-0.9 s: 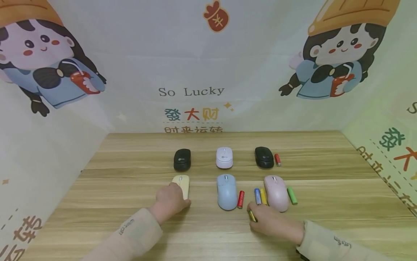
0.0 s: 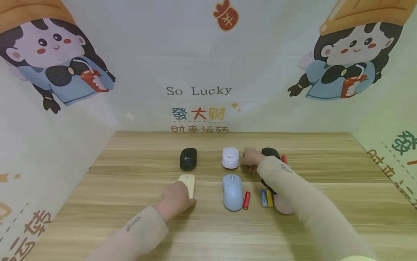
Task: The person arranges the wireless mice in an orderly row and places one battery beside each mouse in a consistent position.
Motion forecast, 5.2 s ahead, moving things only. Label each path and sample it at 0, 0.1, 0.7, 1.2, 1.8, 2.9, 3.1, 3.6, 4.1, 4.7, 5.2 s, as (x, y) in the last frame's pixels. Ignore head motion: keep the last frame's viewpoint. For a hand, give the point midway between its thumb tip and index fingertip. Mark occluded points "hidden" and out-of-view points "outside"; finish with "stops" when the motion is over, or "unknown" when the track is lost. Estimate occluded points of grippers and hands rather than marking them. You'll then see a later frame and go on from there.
yellow and green battery: (244, 156) (244, 156) (242, 159) (249, 164) stops
red battery: (246, 200) (246, 200) (246, 200) (246, 200) (246, 200) (249, 191) (249, 191) (253, 194) stops
blue battery: (264, 198) (264, 198) (264, 198) (264, 198) (264, 198) (264, 198) (264, 198) (264, 198) hidden hidden (255, 178)
right hand: (235, 159) (234, 161) (234, 160) (238, 155) (241, 194) (243, 190) (243, 189) (256, 189) (253, 194) (251, 193) (248, 182)

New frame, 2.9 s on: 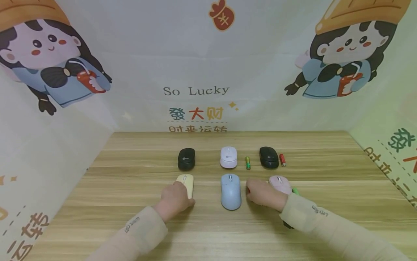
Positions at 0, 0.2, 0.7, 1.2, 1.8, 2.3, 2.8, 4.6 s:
blue battery: (262, 197) (262, 197) (262, 197) hidden hidden (253, 178) (214, 155) (205, 164)
right hand: (242, 190) (241, 189) (254, 188) (251, 193) (249, 193) (246, 181) (211, 159) unknown

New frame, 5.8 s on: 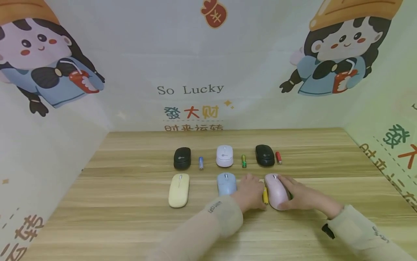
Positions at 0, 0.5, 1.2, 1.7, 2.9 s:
yellow battery: (266, 195) (266, 196) (224, 168) (202, 190) (202, 192)
left hand: (255, 194) (258, 193) (220, 170) (199, 187) (200, 187)

